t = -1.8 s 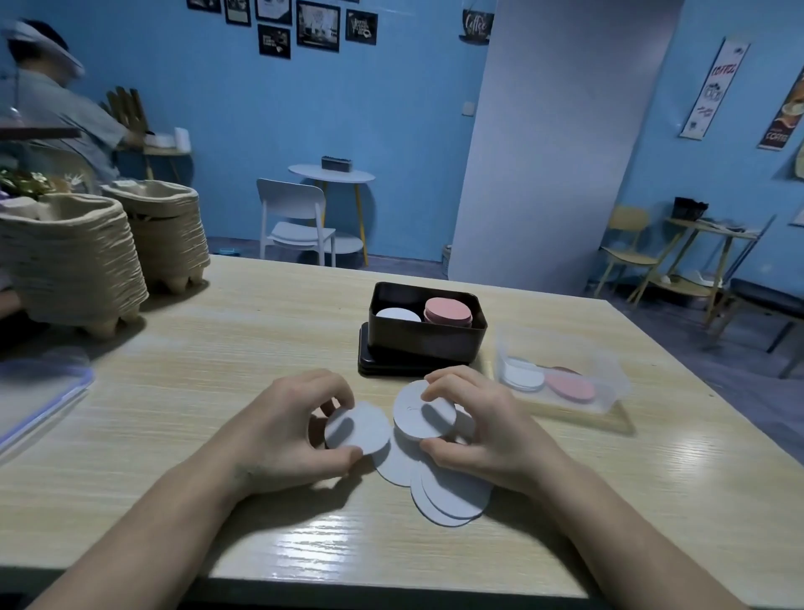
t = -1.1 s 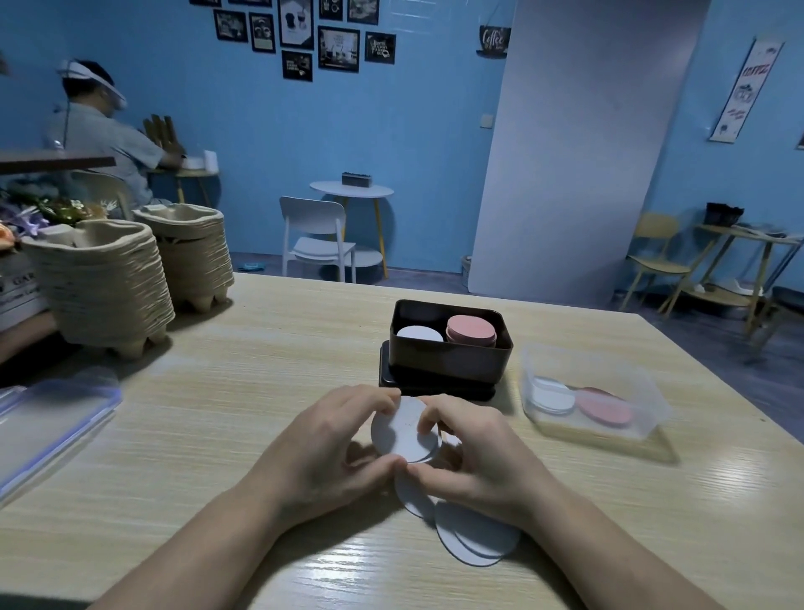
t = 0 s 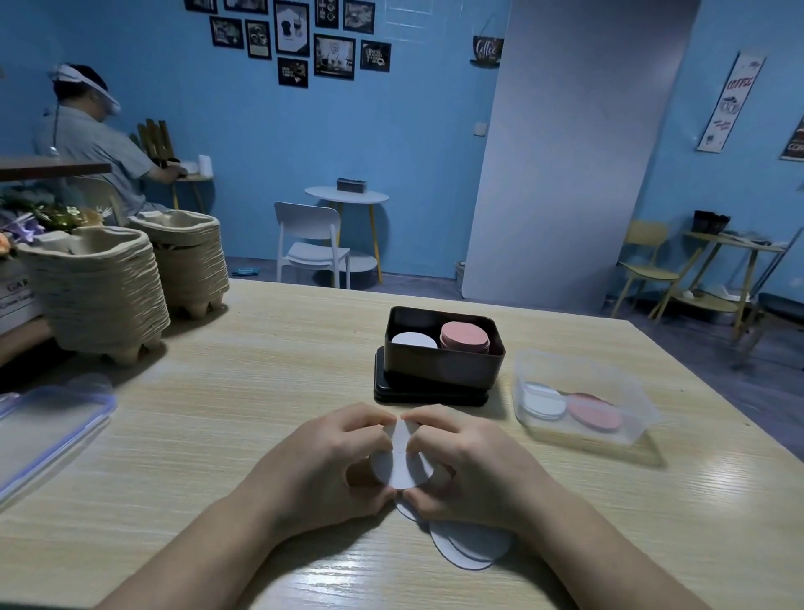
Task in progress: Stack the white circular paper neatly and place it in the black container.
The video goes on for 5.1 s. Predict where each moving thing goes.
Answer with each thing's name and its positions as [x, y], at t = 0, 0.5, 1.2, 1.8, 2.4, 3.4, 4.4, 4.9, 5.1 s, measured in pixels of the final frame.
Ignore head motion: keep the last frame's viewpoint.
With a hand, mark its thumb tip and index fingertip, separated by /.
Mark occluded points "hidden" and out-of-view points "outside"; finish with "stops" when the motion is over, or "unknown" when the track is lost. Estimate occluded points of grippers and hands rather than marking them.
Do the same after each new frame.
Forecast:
white paper disc: [402, 455] [434, 384] [410, 333] stops
small stack of white paper discs: [402, 458] [434, 386] [410, 335] hidden hidden hidden hidden hidden hidden
white paper disc: [415, 506] [415, 506] [415, 506] [415, 506] [415, 506] [415, 484] [453, 442] [458, 444] [471, 437]
white paper disc: hidden [484, 451] [484, 451] [484, 451] [484, 451] [486, 441] [460, 445] [461, 445] [473, 438]
left hand: [392, 493]/[383, 463] [383, 455]/[378, 432] [388, 450]/[392, 426] [384, 453]/[383, 441] [413, 438]/[400, 428] [418, 514]/[420, 457] [463, 466]/[448, 415] [457, 473]/[441, 441] [465, 469]/[458, 424]
right hand: [400, 492]/[417, 456] [438, 412]/[449, 382] [414, 343]/[420, 336] [439, 343]/[445, 348] [489, 476]/[482, 440] [487, 466]/[486, 427] [461, 469]/[463, 427] [464, 472]/[473, 447] [472, 465]/[484, 442]

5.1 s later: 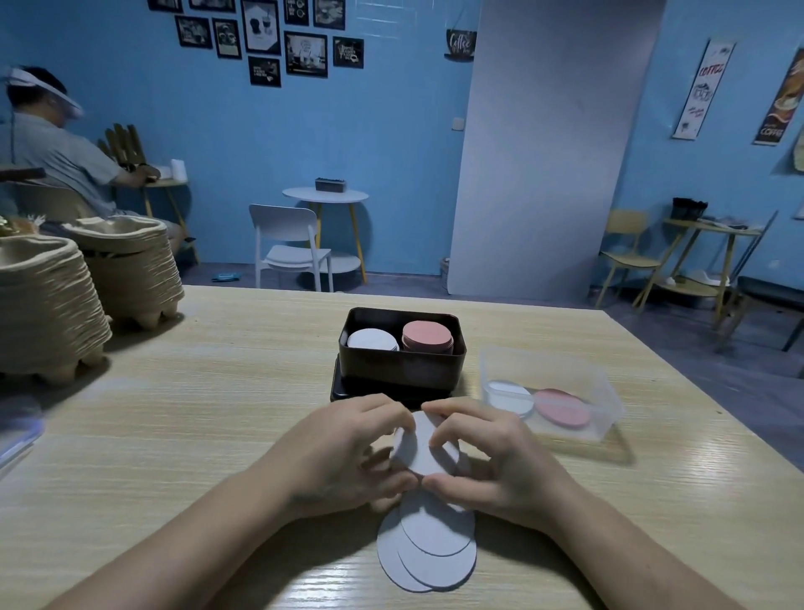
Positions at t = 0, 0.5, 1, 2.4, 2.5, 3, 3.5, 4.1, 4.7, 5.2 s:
white paper disc: [426, 444] [449, 424] [439, 448] hidden hidden hidden hidden hidden hidden hidden
white paper disc: [427, 445] [449, 426] [439, 448] [428, 450] [429, 448] [451, 435] [455, 435] [437, 444] [426, 446] [429, 445]
white paper disc: hidden [407, 456] [403, 431] [427, 447] [428, 446] [450, 433] [455, 434] [440, 444] hidden hidden
left hand: [418, 479]/[411, 431] [408, 479]/[403, 433] [405, 460]/[387, 425] [418, 472]/[406, 452] [417, 471]/[407, 450] [408, 455]/[403, 434] [414, 465]/[401, 432] [411, 458]/[394, 437] [420, 475]/[409, 449] [421, 470]/[407, 448]
right hand: [425, 475]/[438, 449] [445, 455]/[457, 429] [435, 475]/[450, 449] [427, 480]/[427, 452] [425, 479]/[427, 450] [444, 465]/[456, 440] [450, 467]/[459, 440] [429, 474]/[440, 426] [424, 483]/[436, 450] [426, 478]/[438, 448]

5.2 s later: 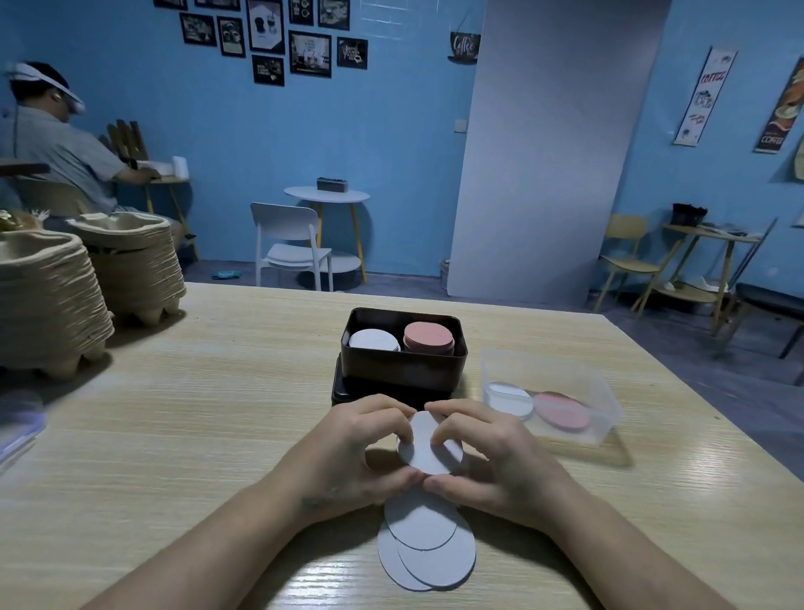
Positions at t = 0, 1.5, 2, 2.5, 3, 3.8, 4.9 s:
white paper disc: [430, 445] [452, 437] [445, 443] [435, 447] [426, 441] [418, 449] [383, 321]
white paper disc: [430, 444] [452, 436] [445, 441] [438, 447] hidden hidden hidden
white paper disc: hidden [389, 447] [374, 426] [413, 436] [424, 438] [418, 448] [381, 318]
left hand: [421, 470]/[408, 448] [361, 463]/[384, 434] [367, 447]/[373, 417] [411, 464]/[395, 437] [418, 464]/[408, 437] [414, 485]/[401, 450] [350, 423]/[354, 402]
right hand: [426, 479]/[438, 449] [447, 472]/[462, 441] [441, 477]/[454, 448] [424, 484]/[434, 428] [422, 473]/[434, 433] [419, 485]/[426, 449] [382, 339]/[393, 324]

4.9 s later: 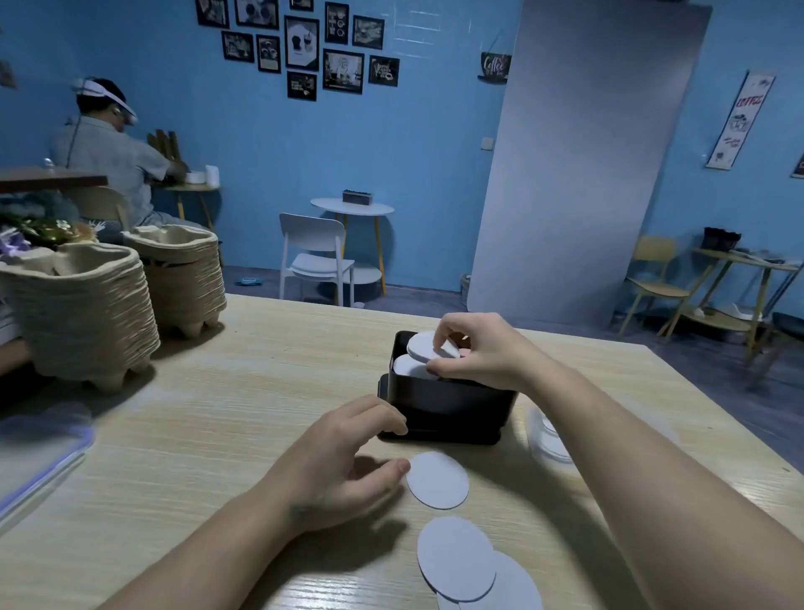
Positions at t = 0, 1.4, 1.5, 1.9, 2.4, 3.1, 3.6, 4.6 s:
white paper disc: [432, 346] [423, 365] stops
white paper disc: [437, 479] [437, 479] [437, 479] [440, 483] [420, 488] [428, 470] [456, 484] [465, 491]
white paper disc: [456, 557] [456, 557] [454, 557] [461, 553] [481, 501] [474, 492] [456, 486] [462, 491]
left hand: [403, 460]/[407, 436] [398, 472]/[393, 470] [398, 475]/[398, 470] [426, 494]/[439, 470] [427, 508]/[423, 465] [433, 498]/[423, 450] [457, 525]/[453, 455] [450, 527]/[444, 498]
right hand: [431, 368]/[442, 352] [462, 566]/[459, 522] [469, 588]/[457, 524] [468, 589]/[457, 523] [486, 537]/[487, 491] [471, 524]/[481, 478] [460, 513]/[474, 467] [464, 528]/[473, 498]

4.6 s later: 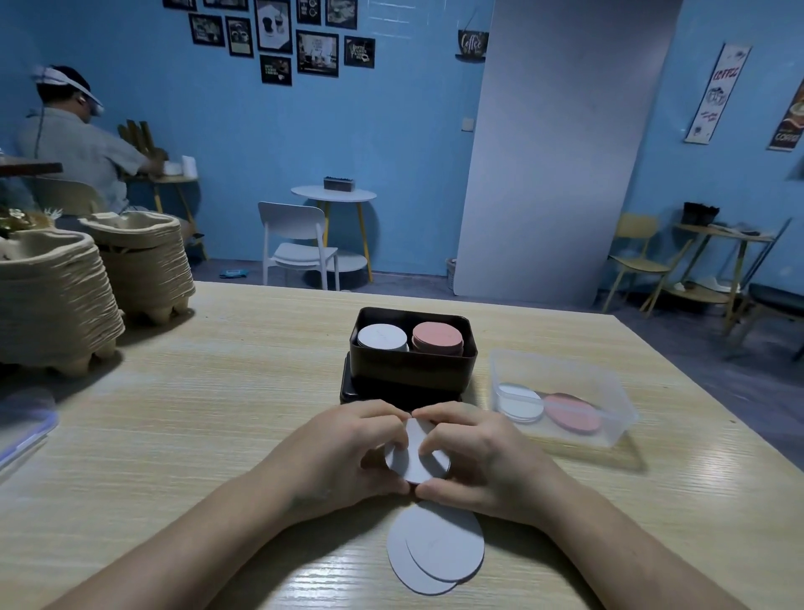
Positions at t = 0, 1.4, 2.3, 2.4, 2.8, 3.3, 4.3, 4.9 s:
white paper disc: [418, 450] [448, 438] hidden hidden hidden hidden hidden hidden
white paper disc: [418, 452] [448, 440] [422, 442] [420, 442] [418, 447] [420, 447] [445, 439] [430, 453]
white paper disc: [445, 540] [402, 456] [419, 440] [418, 439] [416, 446] [418, 446] [441, 439] [429, 453]
white paper disc: [423, 553] [423, 553] [423, 553] [423, 553] [423, 553] [423, 553] [365, 482] [382, 434]
left hand: [406, 485]/[399, 458] [402, 480]/[399, 437] [416, 479]/[410, 441] [417, 476]/[410, 440] [416, 480]/[408, 441] [417, 481]/[405, 439] [394, 502]/[395, 458] [405, 465]/[391, 424]
right hand: [416, 484]/[427, 457] [450, 467]/[461, 452] [422, 472]/[437, 434] [421, 472]/[437, 445] [417, 478]/[425, 448] [421, 481]/[430, 452] [448, 473]/[455, 446] [424, 483]/[439, 453]

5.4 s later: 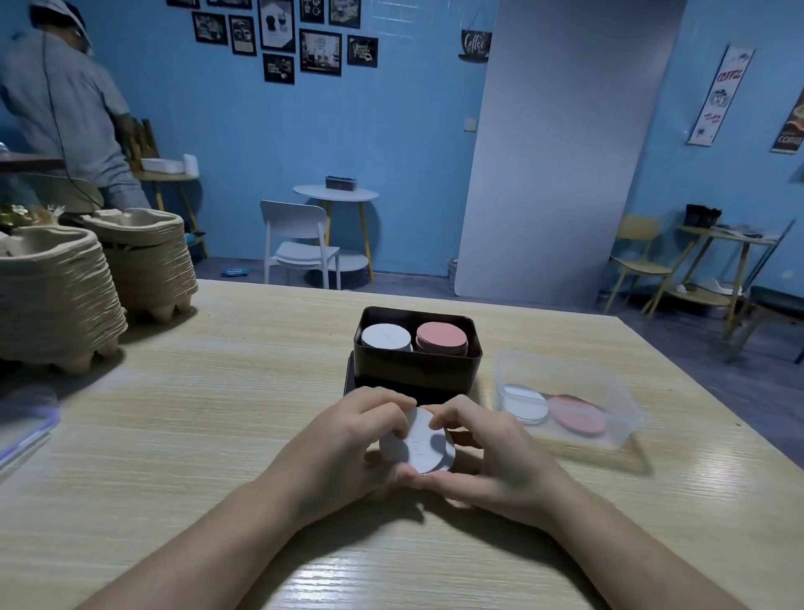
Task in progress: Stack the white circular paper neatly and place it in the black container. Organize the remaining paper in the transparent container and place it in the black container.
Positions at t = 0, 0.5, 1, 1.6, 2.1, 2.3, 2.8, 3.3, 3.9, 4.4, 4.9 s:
white paper disc: [425, 445] [421, 445] [421, 445] [420, 446] [406, 321] [390, 315] [382, 331] [382, 332] hidden hidden hidden
white paper disc: [413, 440] [421, 442] [421, 444] [419, 445] [403, 317] [387, 312] [379, 328] [380, 329] [389, 329] stops
left hand: [419, 471]/[400, 435] [414, 476]/[402, 448] [406, 476]/[405, 452] [408, 481]/[402, 446] [366, 425]/[360, 414] [356, 419]/[356, 410] [363, 426]/[351, 423] [365, 425]/[351, 426] [416, 434]/[394, 436] [412, 436]/[394, 441] [403, 447]/[388, 445]
right hand: [419, 482]/[431, 430] [426, 475]/[443, 449] [421, 480]/[433, 452] [420, 478]/[433, 450] [406, 340]/[424, 330] [390, 330]/[406, 322] [377, 345]/[394, 334] [381, 338]/[397, 329] [529, 362]/[531, 363] [545, 411]/[529, 396] [545, 403]/[530, 384]

